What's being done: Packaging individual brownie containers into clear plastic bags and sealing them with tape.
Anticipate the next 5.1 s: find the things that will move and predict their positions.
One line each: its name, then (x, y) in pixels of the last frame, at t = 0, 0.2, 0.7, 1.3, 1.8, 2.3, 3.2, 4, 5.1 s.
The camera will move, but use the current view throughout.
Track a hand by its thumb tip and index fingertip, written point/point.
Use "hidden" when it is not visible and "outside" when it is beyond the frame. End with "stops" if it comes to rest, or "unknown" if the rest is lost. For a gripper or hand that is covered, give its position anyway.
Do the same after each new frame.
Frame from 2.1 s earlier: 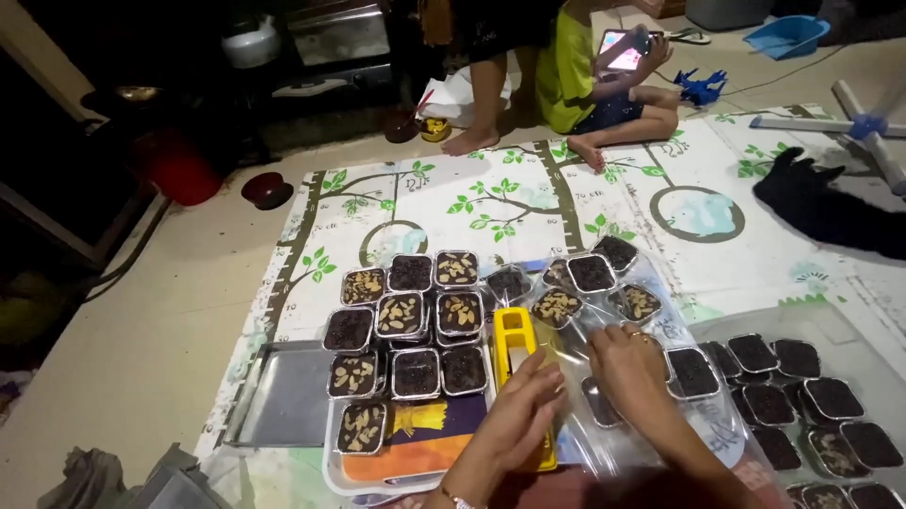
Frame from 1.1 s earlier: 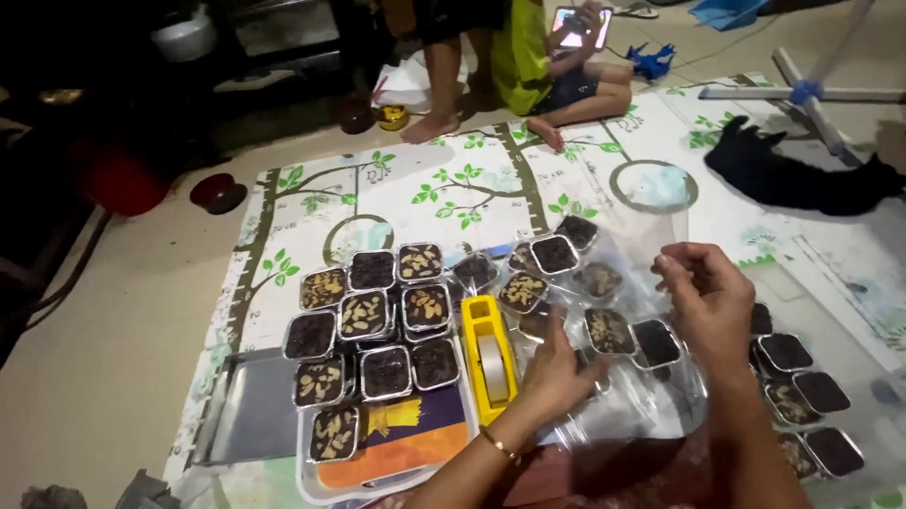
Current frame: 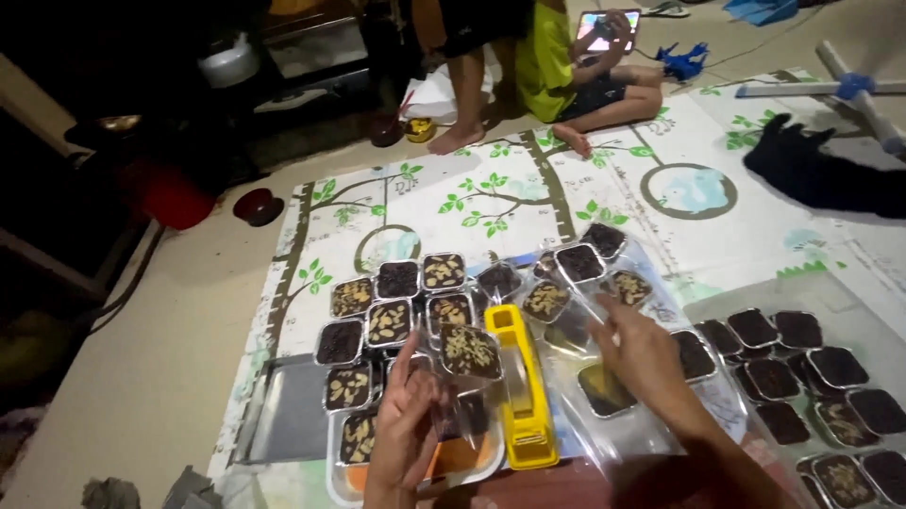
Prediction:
almond brownie in foil tin with clear plastic wrapper: (469, 351) (463, 373) (470, 373) (485, 436) (504, 457) (487, 449) (491, 443) (487, 444) (453, 452)
empty clear plastic bag: (595, 332) (570, 340) (591, 360) stops
left hand: (429, 385)/(418, 334) (422, 407)/(418, 352) (428, 405)/(429, 353) (436, 463)/(453, 399) (467, 456)/(470, 421) (452, 435)/(461, 432) (473, 463)/(474, 464) (452, 444)/(450, 446) (417, 457)/(420, 437)
right hand: (592, 328)/(599, 292) (550, 335)/(560, 288) (569, 499)/(553, 407) (489, 472)/(489, 374) (509, 453)/(497, 423) (500, 455)/(492, 415) (514, 450)/(500, 428) (505, 434)/(501, 433) (606, 347)/(675, 269)

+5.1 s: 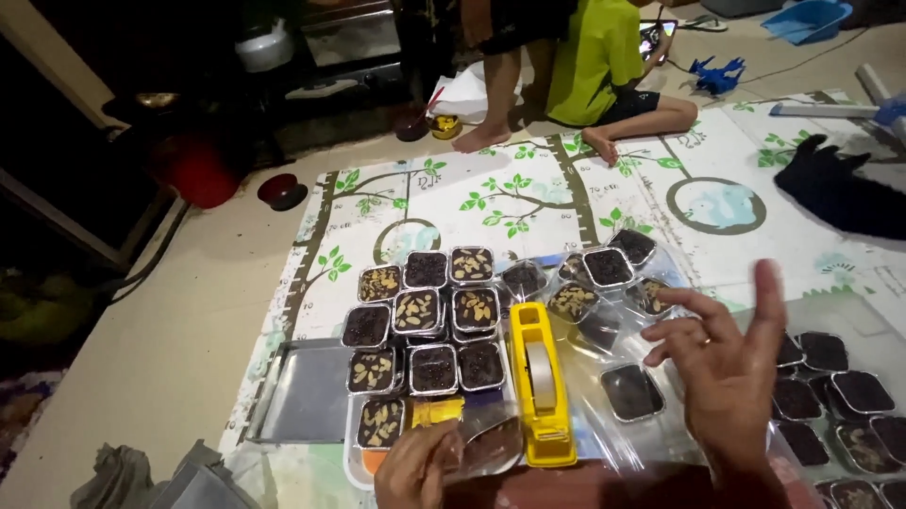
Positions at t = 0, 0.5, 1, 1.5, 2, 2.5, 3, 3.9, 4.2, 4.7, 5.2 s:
almond brownie in foil tin with clear plastic wrapper: (484, 441) (521, 438) (519, 472) (503, 450) (503, 441) (498, 445) (517, 428) (487, 442) (479, 434) (472, 437) (525, 504)
left hand: (449, 443)/(452, 424) (468, 440)/(477, 435) (481, 491)/(487, 484) (473, 470)/(472, 474) (479, 454)/(480, 463) (457, 451)/(464, 455) (472, 442)/(481, 450) (461, 445)/(445, 468) (449, 447)/(435, 466) (439, 441)/(435, 458) (517, 500)/(524, 486)
right hand: (654, 347)/(730, 273) (521, 451)/(517, 386) (528, 494)/(523, 461) (529, 461)/(525, 455) (526, 455)/(535, 448) (527, 477)/(533, 450) (545, 426)/(551, 433) (565, 483)/(553, 466) outside/(584, 498) (567, 406)/(575, 411) (554, 422)/(554, 430)

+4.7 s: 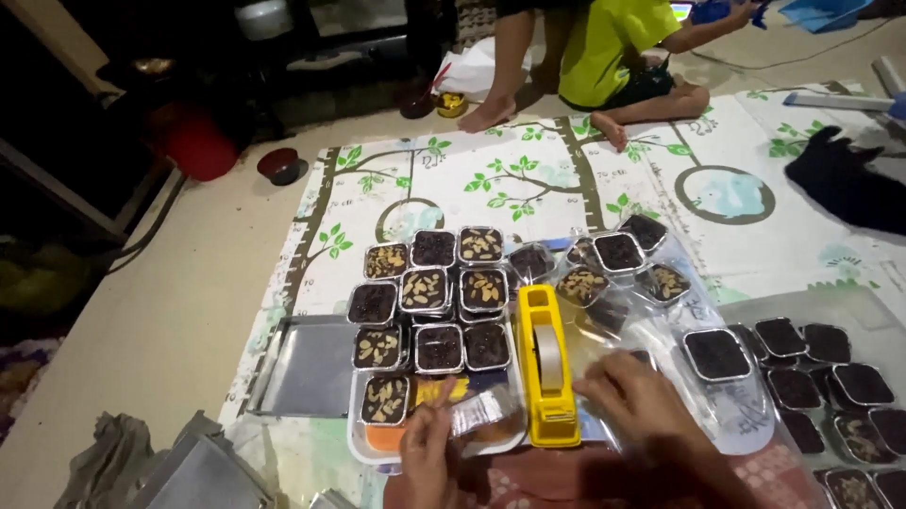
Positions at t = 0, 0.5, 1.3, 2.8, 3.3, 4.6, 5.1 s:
almond brownie in foil tin with clear plastic wrapper: (483, 413) (535, 478) (525, 453) outside outside (513, 466) (513, 466)
left hand: (449, 415)/(445, 432) (528, 475)/(535, 461) (488, 440)/(513, 436) outside outside (481, 459)/(461, 474) (482, 458)/(461, 473)
right hand: (580, 385)/(587, 391) (564, 401)/(562, 409) (580, 455)/(583, 456) (620, 482)/(564, 477) outside/(597, 504) (625, 424)/(636, 433) (626, 423)/(628, 433)

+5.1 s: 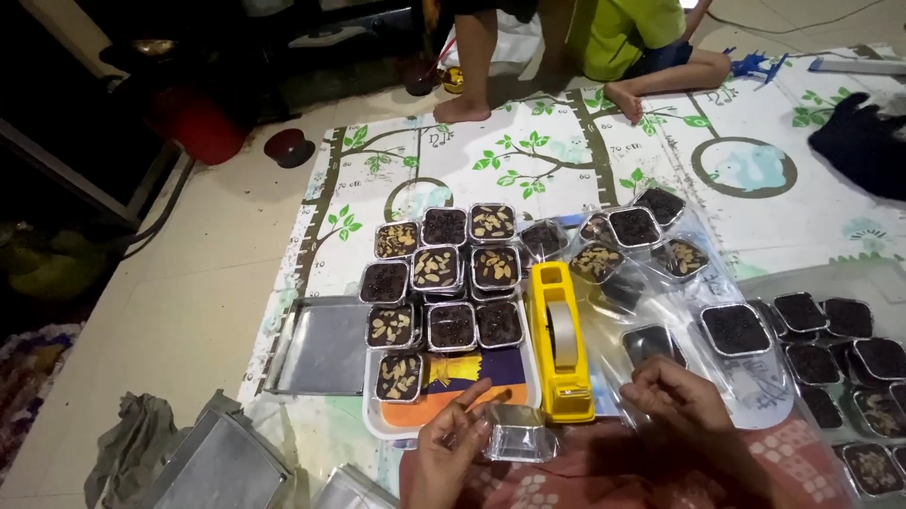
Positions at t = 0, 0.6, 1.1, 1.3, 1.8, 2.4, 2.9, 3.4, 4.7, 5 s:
almond brownie in foil tin with clear plastic wrapper: (518, 436) (518, 434) (519, 424) (518, 417) (551, 391) (558, 393) (565, 395) (526, 363) (592, 365) (607, 370)
left hand: (487, 428)/(467, 443) (488, 427)/(469, 442) (487, 420)/(475, 435) (484, 414)/(473, 429) (521, 388)/(508, 402) (538, 400)/(515, 419) (549, 405)/(521, 421) (500, 367)/(486, 385) (509, 384)/(518, 364) (523, 376)/(532, 364)
right hand: (630, 393)/(632, 403) (630, 398)/(625, 405) (610, 409)/(615, 413) (609, 407)/(614, 412) (596, 409)/(596, 381) (577, 398)/(573, 385) (588, 422)/(578, 394) (532, 398)/(519, 321) (609, 373)/(591, 337) (620, 379)/(602, 341)

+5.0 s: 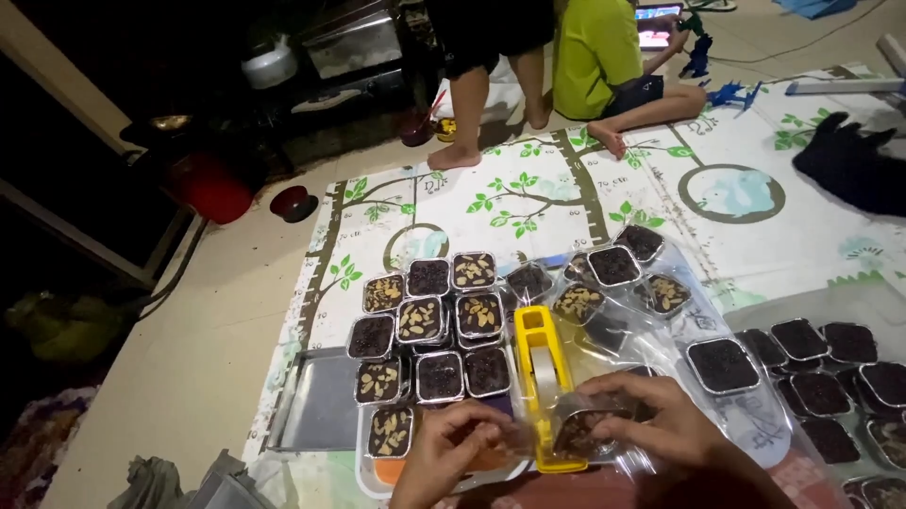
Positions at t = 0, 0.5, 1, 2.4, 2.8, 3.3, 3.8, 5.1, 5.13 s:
almond brownie in foil tin with clear plastic wrapper: (585, 428) (578, 446) (577, 455) (635, 475) (633, 472) (615, 455) (594, 459) (545, 434) (545, 435)
left hand: (499, 439)/(508, 426) (496, 417)/(498, 413) (506, 420)/(508, 393) (526, 466)/(567, 462) (526, 435)/(542, 426) (541, 427)/(550, 408) (532, 419)/(539, 410) (530, 444)/(513, 408) (530, 444)/(514, 408)
right hand: (600, 437)/(579, 396) (588, 453)/(568, 417) (584, 461)/(565, 421) (637, 473)/(608, 445) (630, 462)/(601, 439) (617, 447)/(594, 419) (605, 452)/(579, 426) (573, 433)/(566, 392) (573, 434)/(566, 391)

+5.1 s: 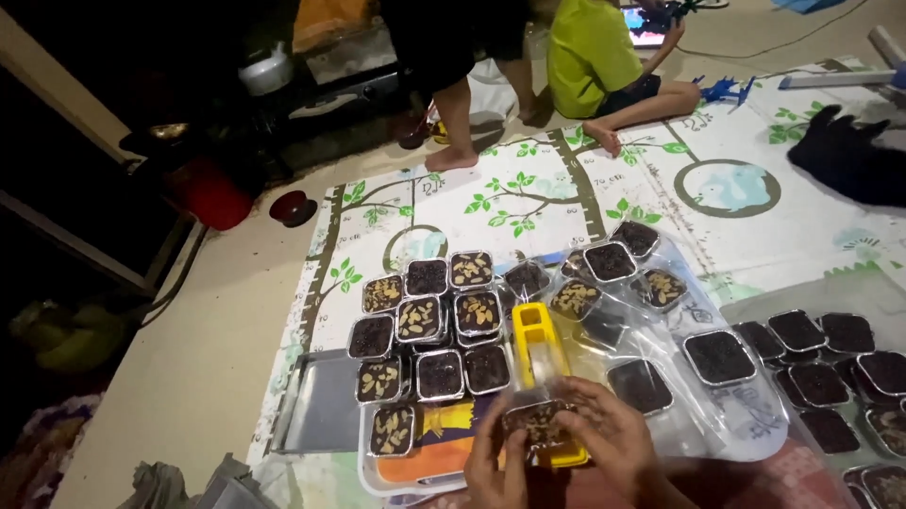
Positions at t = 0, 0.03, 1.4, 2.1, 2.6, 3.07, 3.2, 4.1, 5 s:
almond brownie in foil tin with clear plastic wrapper: (538, 426) (538, 426) (541, 450) (548, 453) (551, 446) (544, 437) (544, 447) (535, 433) (560, 455)
left hand: (524, 436)/(507, 401) (523, 435)/(508, 401) (505, 444)/(524, 417) (538, 444)/(536, 414) (533, 436)/(523, 408) (527, 443)/(505, 405) (526, 442)/(515, 406) (520, 439)/(501, 405) (548, 442)/(557, 423)
right hand: (565, 424)/(558, 384) (565, 425)/(559, 384) (555, 449)/(550, 403) (554, 445)/(543, 401) (553, 444)/(549, 390) (573, 413)/(569, 368) (586, 381)/(565, 354) (579, 394)/(571, 352) (562, 449)/(546, 412)

